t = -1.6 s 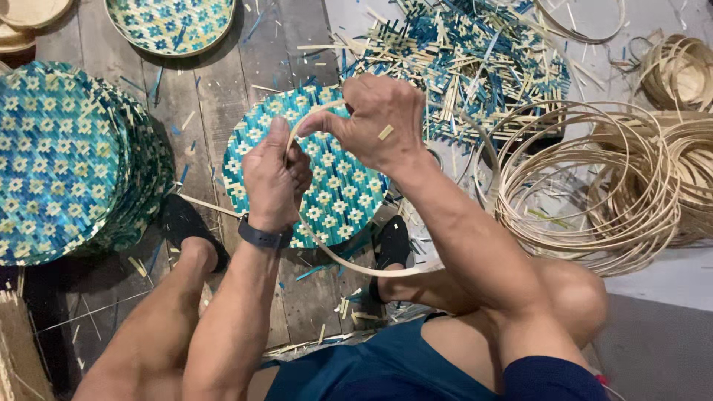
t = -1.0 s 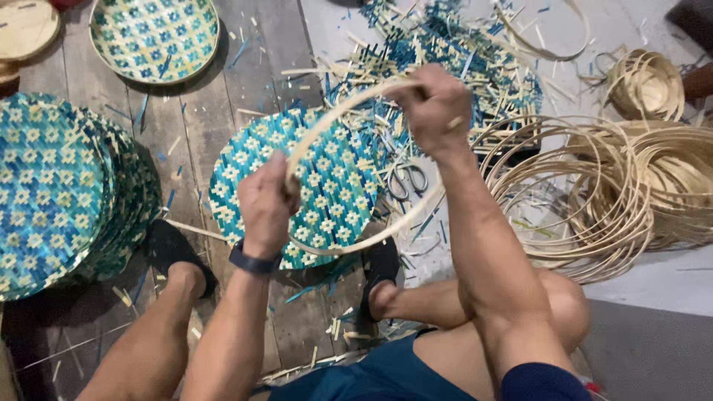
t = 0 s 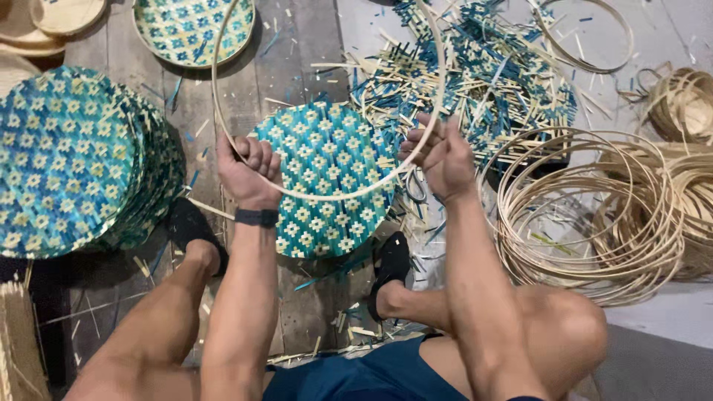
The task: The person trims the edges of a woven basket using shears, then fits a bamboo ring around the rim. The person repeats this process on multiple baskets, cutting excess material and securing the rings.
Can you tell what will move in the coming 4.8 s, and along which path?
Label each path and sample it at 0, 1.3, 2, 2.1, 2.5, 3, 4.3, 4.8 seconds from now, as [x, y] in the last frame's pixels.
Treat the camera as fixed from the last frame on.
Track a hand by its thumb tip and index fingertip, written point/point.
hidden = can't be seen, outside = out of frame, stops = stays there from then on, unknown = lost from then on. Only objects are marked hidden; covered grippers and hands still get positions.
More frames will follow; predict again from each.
bamboo ring: [329, 89] [398, 178] [369, 169] [341, 125] [335, 120] [323, 188] [334, 173] [341, 152]
left hand: [220, 134]/[244, 155] [286, 150]/[297, 180] [261, 142]/[274, 167] [226, 128]/[243, 148] [226, 142]/[246, 158] [193, 145]/[196, 173] [245, 140]/[241, 168] [234, 150]/[245, 172]
right hand: [459, 117]/[422, 117] [375, 98]/[418, 116] [435, 75]/[434, 109] [456, 84]/[428, 110] [445, 98]/[426, 110] [398, 155]/[368, 126] [421, 123]/[411, 145] [442, 115]/[420, 130]

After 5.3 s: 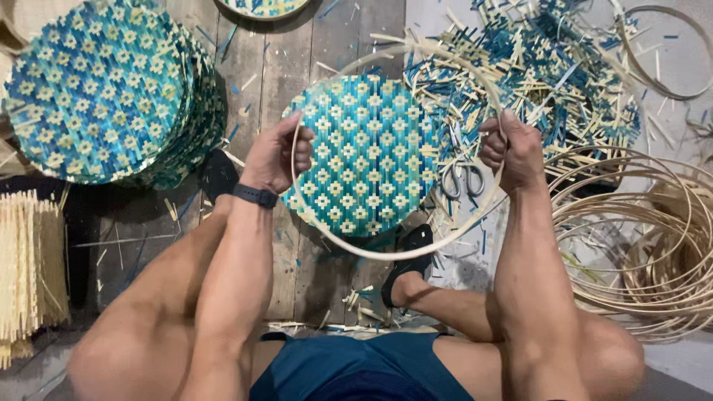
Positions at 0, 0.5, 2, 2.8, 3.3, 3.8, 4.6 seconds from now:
bamboo ring: [398, 151] [406, 210] [432, 166] [373, 59] [362, 64] [384, 152] [360, 135]
left hand: [300, 108]/[306, 135] [367, 136]/[372, 157] [348, 120]/[352, 156] [261, 111]/[279, 137] [247, 98]/[263, 127] [270, 111]/[274, 141] [259, 121]/[272, 136]
right hand: [507, 111]/[485, 131] [371, 157]/[399, 140] [505, 78]/[503, 103] [483, 116]/[453, 137] [483, 126]/[445, 142] [464, 119]/[463, 88] [453, 120]/[451, 99]

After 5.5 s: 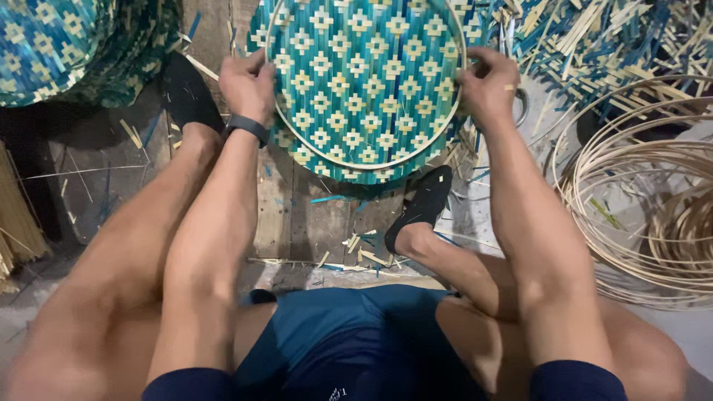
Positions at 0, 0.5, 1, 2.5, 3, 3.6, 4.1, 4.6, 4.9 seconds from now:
bamboo ring: [365, 69] [375, 43] [374, 62] [368, 34] outside [382, 20] [381, 35] outside [352, 13]
teal flower-patterned woven mat: [365, 72] [365, 72] [365, 72] [368, 44] [371, 31] [376, 44] [376, 49] [359, 3] [345, 17]
right hand: [461, 73]/[466, 53] [453, 79]/[458, 74] [452, 79]/[458, 72] [339, 150]/[341, 112] outside [446, 24]/[440, 55] [447, 27]/[440, 43] outside outside/[336, 5]

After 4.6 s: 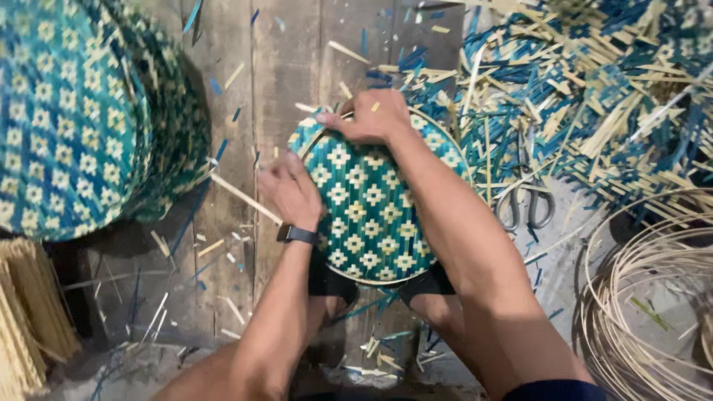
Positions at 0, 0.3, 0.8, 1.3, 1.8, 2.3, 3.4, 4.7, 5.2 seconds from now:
bamboo ring: [381, 195] [369, 195] [380, 277] [380, 277] [409, 198] [432, 254] [442, 277] [445, 240] [448, 242]
teal flower-patterned woven mat: [377, 195] [362, 198] [380, 288] [380, 288] [415, 202] [433, 266] [445, 286] [448, 249] [452, 251]
round wooden mold: hidden hidden hidden hidden hidden [394, 202] [397, 222] [400, 196] [402, 201]
metal shears: [525, 185] [525, 185] [525, 185] [525, 185] [525, 185] [525, 185] [533, 190] [483, 218] [482, 184]
left hand: [299, 152]/[289, 152] [291, 143]/[305, 168] [280, 161]/[287, 167] [275, 167]/[287, 182] [268, 154]/[283, 146] [302, 163]/[308, 156] [412, 221]/[381, 184] [440, 241]/[441, 192] [437, 247]/[442, 196]
right hand: [324, 118]/[348, 117] [310, 124]/[354, 123] [499, 166]/[508, 154] [508, 261]/[515, 247] [500, 181]/[494, 177] [511, 195]/[497, 180] [524, 212]/[548, 203] [490, 237]/[509, 230] [495, 211]/[519, 204]

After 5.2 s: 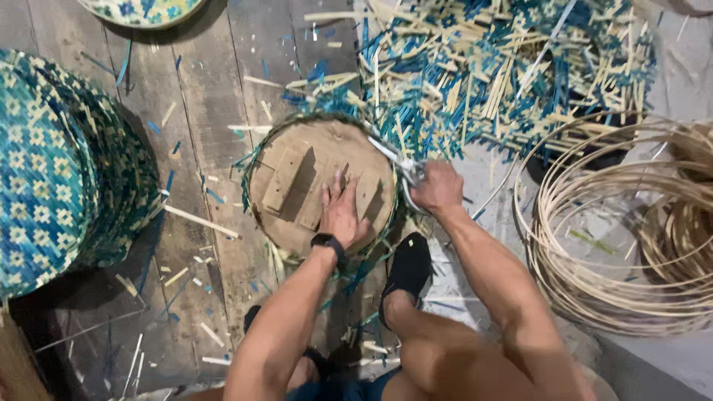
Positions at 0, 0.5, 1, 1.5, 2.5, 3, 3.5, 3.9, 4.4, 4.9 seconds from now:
bamboo ring: [322, 189] [324, 193] [326, 195] [324, 205] [322, 207] [317, 207] [313, 208] [309, 210] stops
teal flower-patterned woven mat: [320, 192] [324, 193] [324, 197] [323, 206] [319, 207] [315, 207] [311, 208] stops
round wooden mold: [322, 189] [325, 193] [326, 195] [324, 205] [323, 206] [317, 208] [314, 209] [310, 211] stops
metal shears: [403, 167] [412, 166] [414, 163] [427, 159] [386, 160] [390, 162] [392, 164] [382, 161] stops
left hand: [365, 223]/[354, 176] [354, 237]/[359, 192] [334, 249]/[360, 210] [326, 260]/[356, 227] [355, 164]/[293, 178] [366, 185]/[302, 173] [373, 215]/[318, 172] [369, 234]/[326, 178] [356, 252]/[335, 187] [341, 261]/[345, 204]
right hand: [412, 183]/[431, 172] [423, 173]/[431, 166] [425, 169]/[432, 161] [434, 171]/[449, 161] [401, 168]/[415, 157] [405, 168]/[414, 158] [404, 171]/[415, 159] [401, 165]/[406, 158] stops

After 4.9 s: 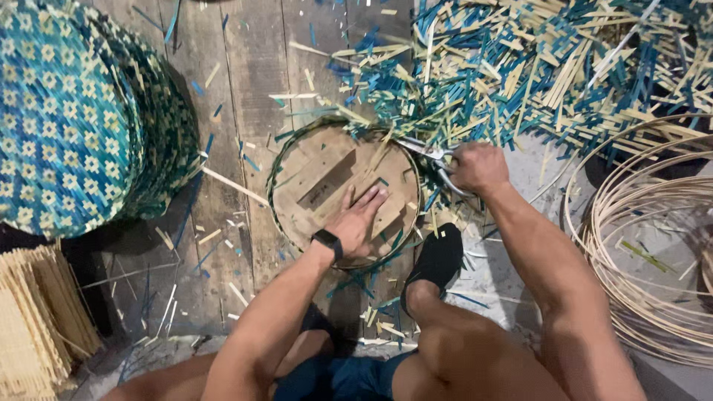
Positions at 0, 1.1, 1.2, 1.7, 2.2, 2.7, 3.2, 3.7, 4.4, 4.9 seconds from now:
bamboo ring: [345, 195] [347, 197] [349, 199] [349, 199] [358, 199] [359, 200] [354, 198] [352, 195] [356, 199] [360, 197]
round wooden mold: [345, 196] [347, 198] [349, 200] [349, 200] [358, 199] [359, 200] [354, 198] [352, 195] [356, 199] [362, 198]
metal shears: [432, 156] [398, 141] [408, 147] [409, 146] [429, 154] [430, 155] [437, 155] [432, 152] [432, 152] [500, 158]
left hand: [372, 251]/[384, 194] [357, 246]/[387, 211] [358, 242]/[387, 212] [363, 149]/[303, 175] [394, 166]/[327, 157] [404, 179]/[339, 155] [408, 202]/[357, 154] [403, 222]/[372, 160] [398, 240]/[383, 173] [393, 131]/[386, 128]
right hand: [447, 164]/[459, 157] [425, 153]/[439, 138] [431, 154]/[440, 144] [427, 162]/[441, 148] [445, 165]/[457, 156] [450, 164]/[460, 157] [454, 164]/[461, 155] [453, 168]/[462, 156] [451, 162]/[456, 156] [499, 188]/[518, 177]

